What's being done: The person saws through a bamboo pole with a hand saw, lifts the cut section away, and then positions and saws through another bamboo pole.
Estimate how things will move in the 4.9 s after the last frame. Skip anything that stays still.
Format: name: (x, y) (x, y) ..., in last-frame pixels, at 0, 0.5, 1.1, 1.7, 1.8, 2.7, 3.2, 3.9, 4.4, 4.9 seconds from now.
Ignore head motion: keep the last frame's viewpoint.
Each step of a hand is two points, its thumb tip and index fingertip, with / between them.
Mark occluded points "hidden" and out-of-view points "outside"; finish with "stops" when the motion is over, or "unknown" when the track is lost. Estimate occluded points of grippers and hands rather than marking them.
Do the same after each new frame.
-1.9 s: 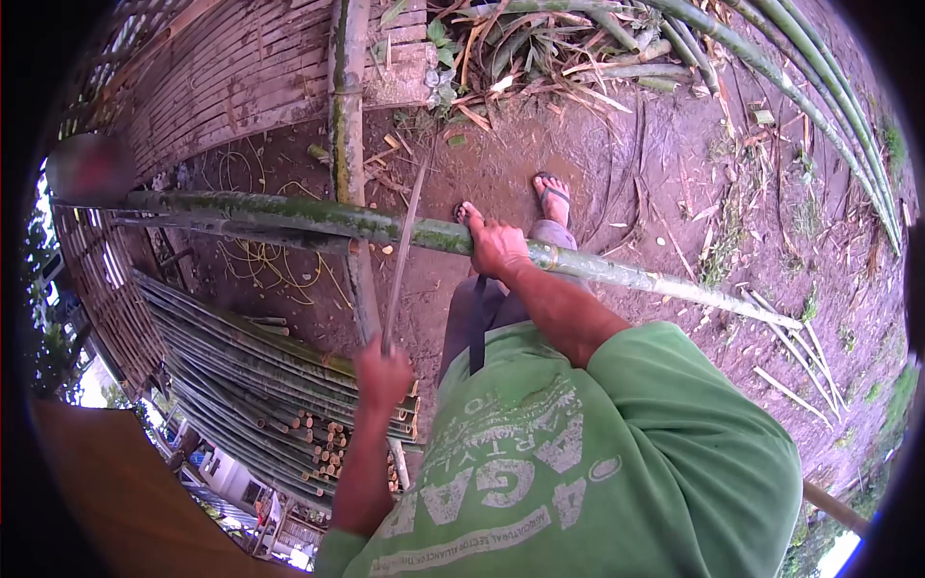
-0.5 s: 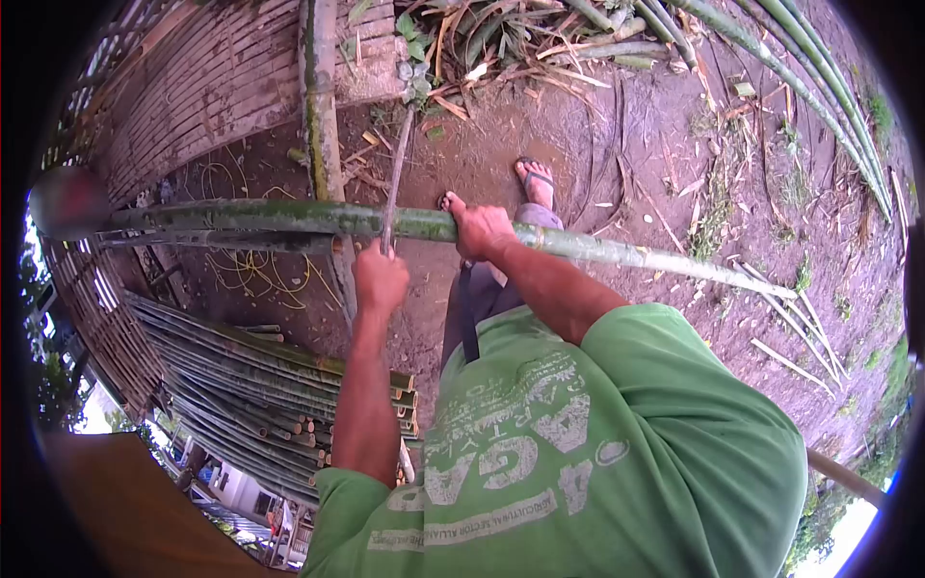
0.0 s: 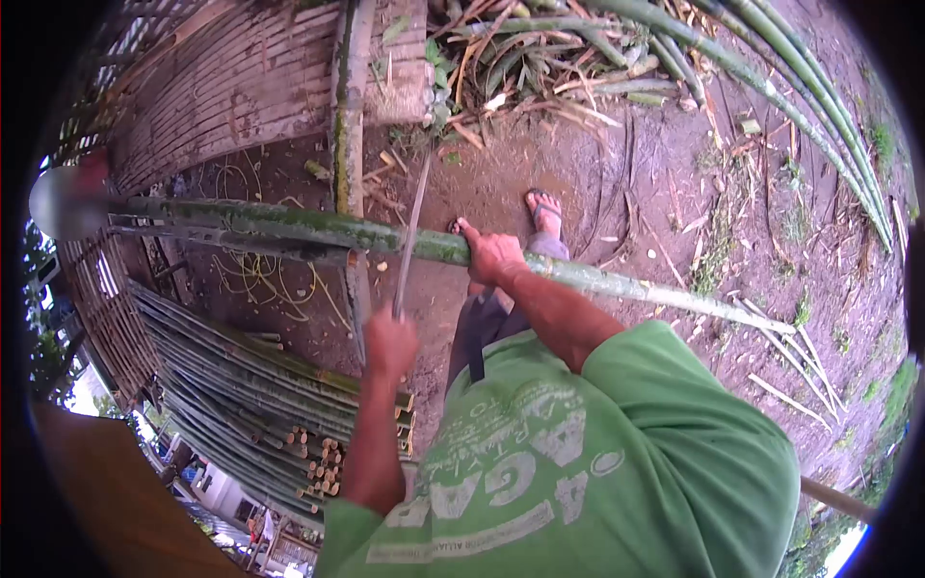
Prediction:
metal-framed hand saw: (412, 234) (401, 299) (400, 284) (410, 235) (397, 293) (400, 294) (403, 279) (417, 241) (411, 233) (399, 282)
dark green bamboo section: (275, 223) (253, 220) (246, 230) (254, 231) (244, 229) (247, 231) (250, 236) (259, 238) (253, 252) (252, 262)
long pale green bamboo pole: (614, 285) (595, 283) (449, 251) (453, 252) (452, 251) (451, 252) (563, 287) (461, 259) (456, 255) (453, 255)
left hand: (401, 311)/(398, 309) (393, 393)/(386, 382) (392, 360)/(388, 345) (404, 316)/(401, 307) (391, 379)/(388, 368) (394, 372)/(391, 361) (398, 368)/(390, 361) (404, 324)/(401, 316) (411, 310)/(405, 297) (396, 356)/(394, 348)
right hand: (482, 255)/(476, 235) (475, 262)/(466, 234) (465, 262)/(469, 237) (469, 268)/(471, 242) (468, 271)/(469, 242) stops

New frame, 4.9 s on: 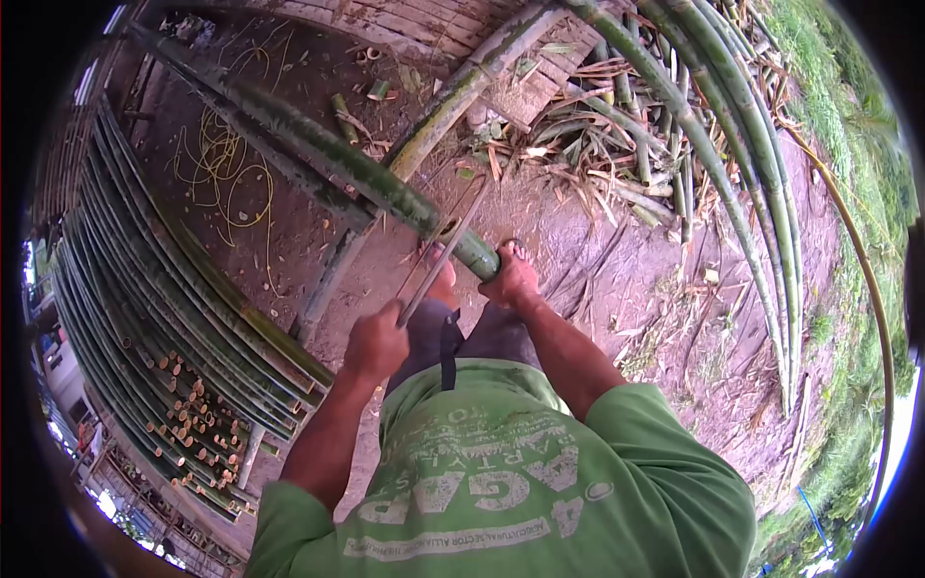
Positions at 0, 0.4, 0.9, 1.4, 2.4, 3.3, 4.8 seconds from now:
metal-framed hand saw: (444, 251) (449, 242) (427, 277) (423, 279) (426, 290) (218, 272) (204, 292)
dark green bamboo section: (301, 133) (295, 134) (290, 136) (296, 135) (276, 141) (234, 126) (184, 189)
long pale green bamboo pole: (477, 256) (478, 257) (480, 256) (486, 246) (502, 249) (437, 118) (437, 118)
left hand: (399, 324)/(397, 315) (404, 309)/(404, 301) (389, 344)/(390, 332) (378, 352)/(378, 339) (382, 381)/(377, 359) (250, 348)/(248, 357) (240, 369)/(242, 380)
right hand: (489, 282)/(500, 251) (488, 289)/(497, 257) (484, 289)/(494, 256) (491, 278)/(502, 245) (501, 282)/(512, 252) (381, 224)/(391, 155) (385, 277)/(385, 237)

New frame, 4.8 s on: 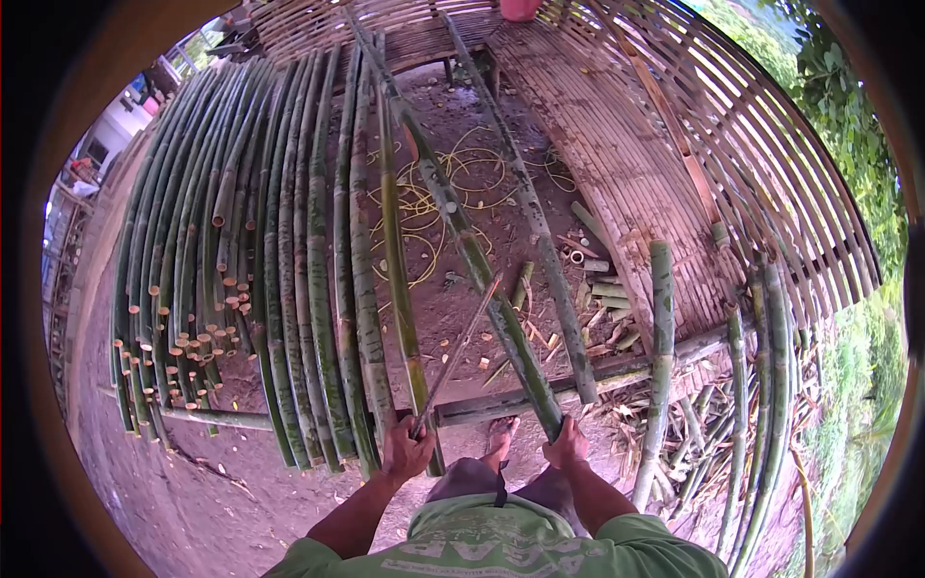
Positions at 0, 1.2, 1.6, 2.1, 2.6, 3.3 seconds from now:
metal-framed hand saw: (457, 351) (368, 365) (374, 365) (437, 367) (486, 386) (544, 387)
dark green bamboo section: (465, 243) (247, 310) (247, 310) hidden hidden hidden
long pale green bamboo pole: (659, 368) (659, 368) (659, 368) (659, 368) (654, 368) (581, 302)
yellow-green bamboo pole: (396, 267) (402, 305) (383, 295) (377, 263) stops
left hand: (431, 429)/(419, 436) (351, 438)/(340, 444) (358, 434)/(349, 439) (411, 417)/(403, 418) (470, 444)/(458, 439) (531, 445)/(520, 445)
right hand: (547, 443)/(566, 419) (413, 453)/(440, 431) (393, 448)/(420, 424) (532, 464)/(551, 446) (634, 476)/(648, 464) (604, 475)/(611, 454)

